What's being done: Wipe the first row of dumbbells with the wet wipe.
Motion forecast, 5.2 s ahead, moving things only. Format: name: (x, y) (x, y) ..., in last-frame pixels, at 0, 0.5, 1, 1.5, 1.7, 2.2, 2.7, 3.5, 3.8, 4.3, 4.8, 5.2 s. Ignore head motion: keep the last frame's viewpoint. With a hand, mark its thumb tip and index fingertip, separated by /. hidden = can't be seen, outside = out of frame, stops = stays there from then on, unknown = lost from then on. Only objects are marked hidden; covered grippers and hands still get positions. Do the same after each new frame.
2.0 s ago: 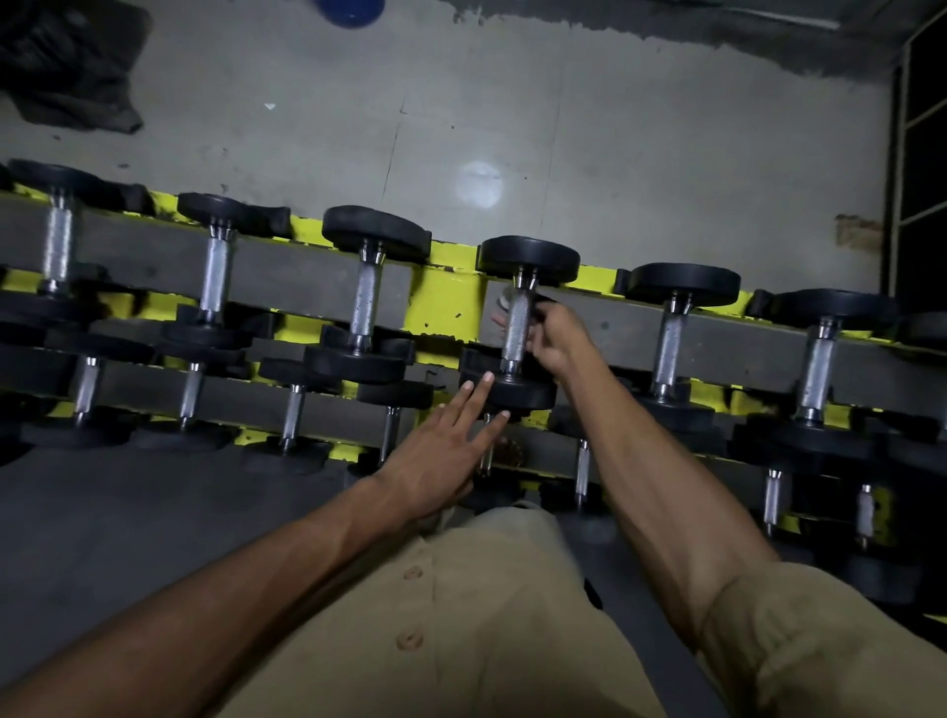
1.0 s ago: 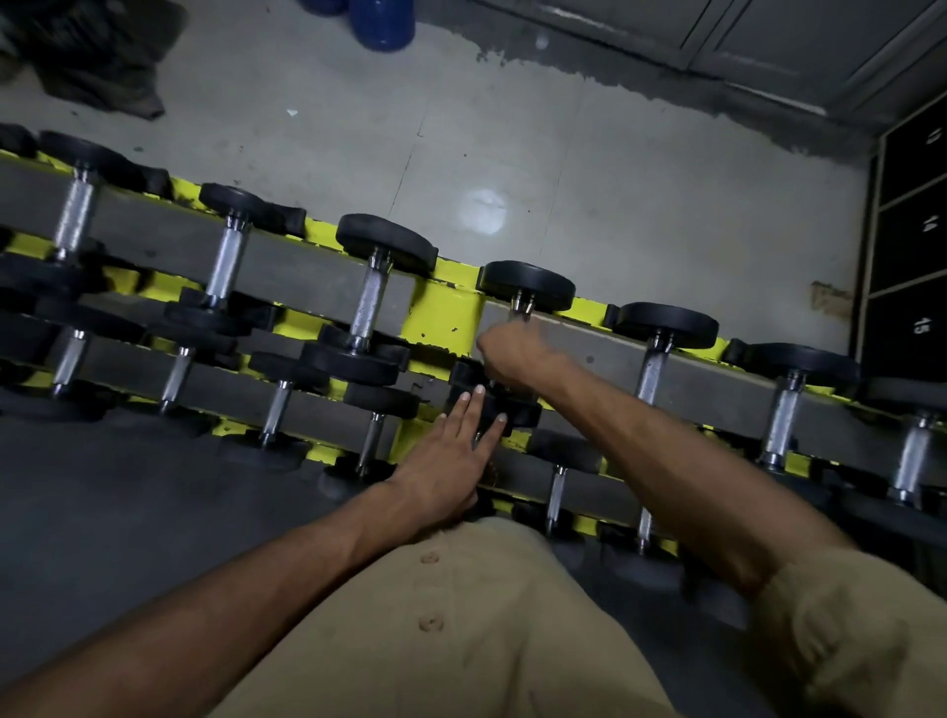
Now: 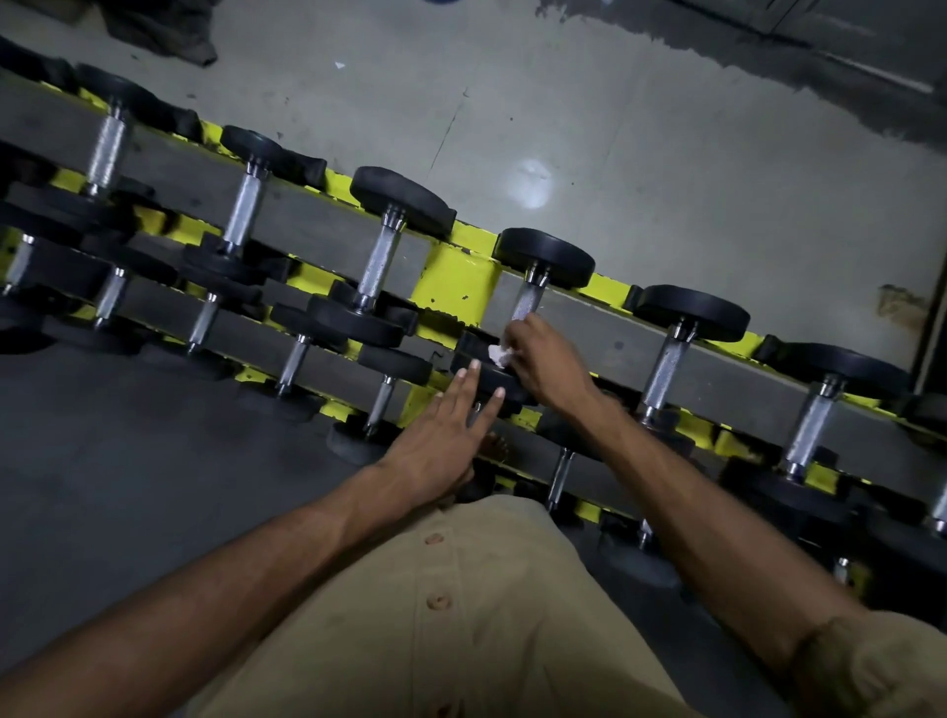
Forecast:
white wet wipe: (500, 355) (521, 348) (515, 284) (514, 287) (554, 284) (556, 283) (516, 301) (515, 295) (511, 299) (504, 305) (496, 319) (511, 314)
left hand: (457, 449)/(493, 380) (451, 445)/(492, 379) (444, 435)/(493, 379) (439, 431)/(494, 379) (440, 434)/(494, 379) (436, 426)/(494, 378) (433, 428)/(494, 378) (444, 441)/(495, 379) stops
right hand: (509, 359)/(510, 349) (523, 354)/(522, 357) (536, 295)/(523, 280) (545, 289)/(532, 281) (539, 296)/(548, 291) (544, 292)/(547, 291) (540, 313)/(532, 297) (534, 300)/(525, 292) (506, 302)/(507, 298) (499, 330)/(503, 322) (506, 325)/(500, 318) (499, 354)/(501, 362)

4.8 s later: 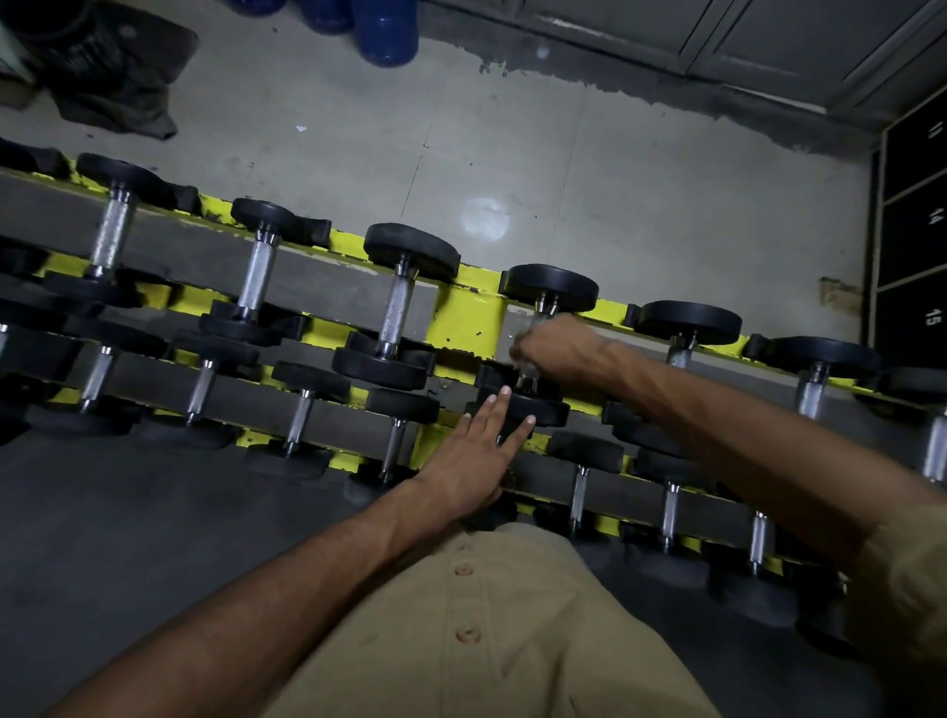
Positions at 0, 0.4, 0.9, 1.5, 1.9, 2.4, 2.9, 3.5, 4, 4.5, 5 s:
white wet wipe: (516, 349) (529, 343) (544, 335) (562, 327) (524, 306) (556, 321) (530, 329) (526, 338) (522, 346) (551, 357) (545, 366)
right hand: (528, 354)/(519, 348) (525, 381)/(526, 389) (522, 377)/(519, 374) (556, 338)/(558, 328) (555, 306)/(528, 304) (560, 316)/(564, 318) (545, 337)/(538, 318) (524, 353)/(526, 349) (520, 372)/(519, 364) (548, 361)/(545, 357) (544, 384)/(543, 389)

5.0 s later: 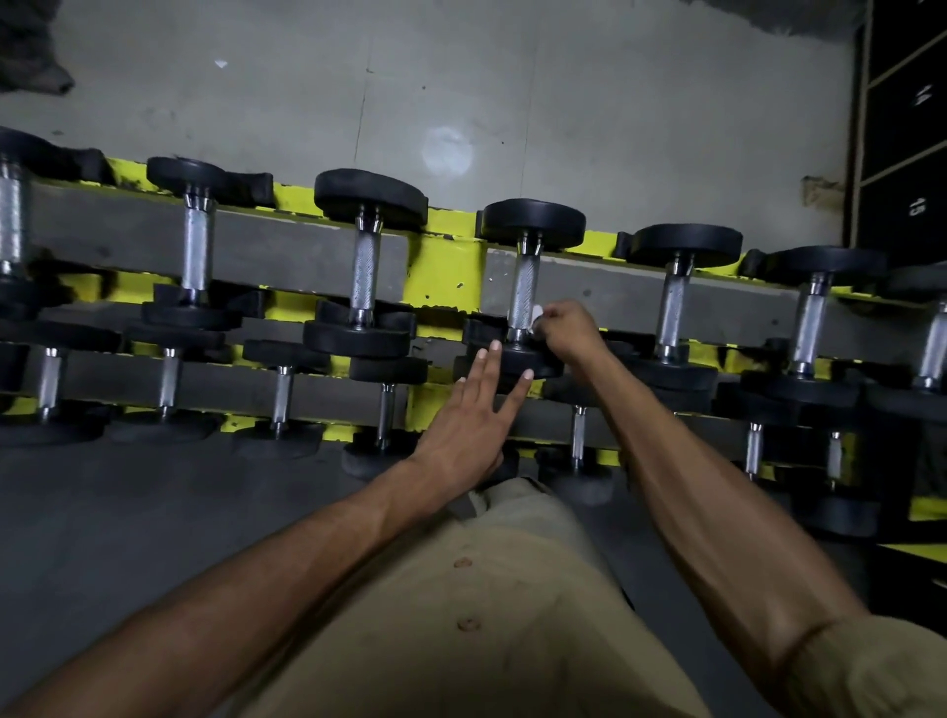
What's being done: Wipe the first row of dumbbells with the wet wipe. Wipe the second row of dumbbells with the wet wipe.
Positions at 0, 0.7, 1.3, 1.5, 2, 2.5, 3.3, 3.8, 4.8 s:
white wet wipe: (536, 314) (508, 275) (495, 342) (544, 307) (699, 322) (727, 333) (693, 315) (738, 310) (685, 314)
left hand: (489, 436)/(522, 360) (484, 435)/(523, 360) (497, 433)/(525, 362) (526, 427)/(547, 368) (696, 401)/(700, 341) (727, 340)/(724, 322) (661, 314)/(659, 312) (733, 318)/(719, 299) (684, 360)/(674, 340)
right hand: (537, 333)/(536, 339) (527, 278)/(524, 262) (509, 336)/(505, 332) (548, 307)/(545, 304) (700, 325)/(705, 321) (732, 328)/(725, 317) (726, 305)/(736, 298) (747, 312)/(749, 296) (703, 335)/(695, 315)

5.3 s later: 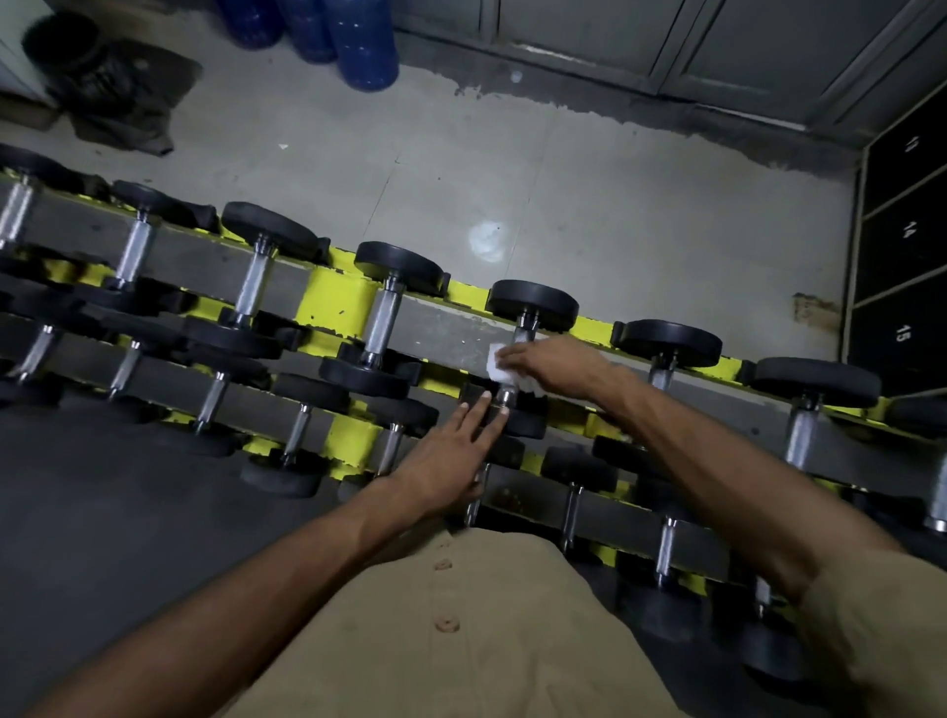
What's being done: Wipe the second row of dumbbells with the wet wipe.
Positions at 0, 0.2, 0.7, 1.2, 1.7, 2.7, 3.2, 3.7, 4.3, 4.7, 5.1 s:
white wet wipe: (500, 363) (487, 394) (492, 401) (519, 385) (525, 334) (507, 335) (479, 394) (497, 362) (508, 343) (515, 342) (520, 346)
left hand: (479, 476)/(501, 403) (479, 475)/(503, 401) (471, 466)/(496, 403) (472, 479)/(495, 403) (470, 477)/(495, 403) (467, 473)/(496, 403) (473, 480)/(495, 405) (460, 470)/(497, 404) stops
right hand: (531, 365)/(496, 355) (508, 396)/(496, 391) (510, 390)/(509, 397) (531, 399)/(525, 401) (541, 341)/(525, 326) (531, 355)/(519, 325) (496, 393)/(505, 391) (515, 366)/(519, 359) (539, 335)/(517, 326) (529, 337)/(517, 339) (527, 352)/(518, 344)

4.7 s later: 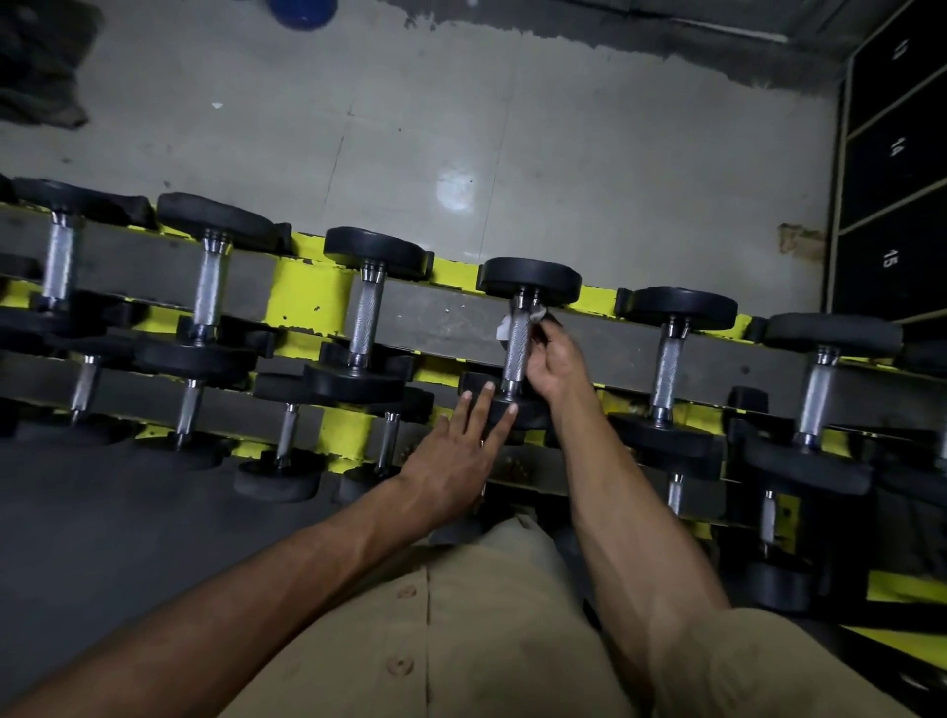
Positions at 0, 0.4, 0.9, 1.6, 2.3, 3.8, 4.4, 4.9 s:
white wet wipe: (513, 324) (520, 330) (493, 353) (491, 383) (528, 340) (509, 326) (500, 340) (500, 377)
left hand: (473, 475)/(507, 398) (479, 474)/(506, 397) (479, 475)/(506, 398) (487, 472)/(501, 400) (499, 483)/(498, 400) (474, 468)/(502, 401) (476, 473)/(502, 402) (478, 491)/(499, 404)
right hand: (529, 318)/(515, 319) (529, 335)/(518, 327) (504, 368)/(499, 358) (495, 389)/(506, 388) (541, 348)/(536, 337) (536, 337)/(529, 309) (524, 346)/(505, 330) (513, 381)/(523, 380)

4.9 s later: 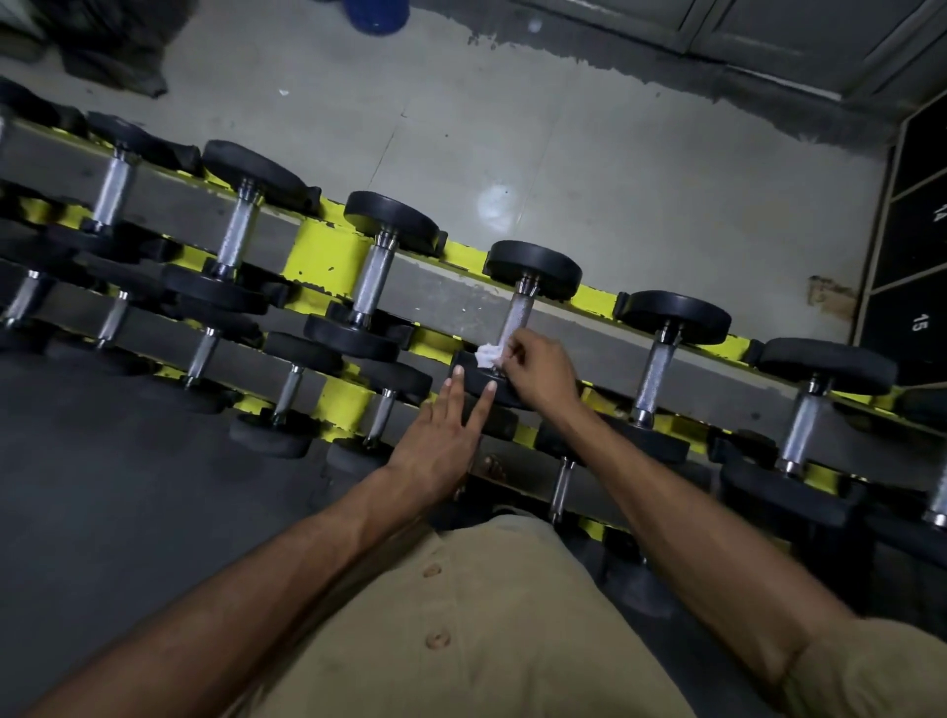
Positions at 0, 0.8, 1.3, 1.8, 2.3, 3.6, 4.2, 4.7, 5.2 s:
white wet wipe: (490, 355) (498, 298) (499, 298) (511, 303) (503, 298) (516, 360) (529, 323) (518, 330) (479, 346)
left hand: (450, 457)/(482, 376) (458, 457)/(479, 373) (443, 449)/(481, 373) (450, 446)/(480, 372) (449, 451)/(480, 375) (449, 445)/(479, 376) (455, 455)/(479, 374) (466, 472)/(480, 374) (462, 447)/(481, 373)
right hand: (502, 361)/(512, 361) (536, 299)/(510, 291) (540, 297)/(514, 284) (525, 316)/(522, 295) (531, 318)/(508, 308) (520, 370)/(515, 376) (527, 329)/(518, 324) (523, 337)/(520, 335) (504, 366)/(496, 360)

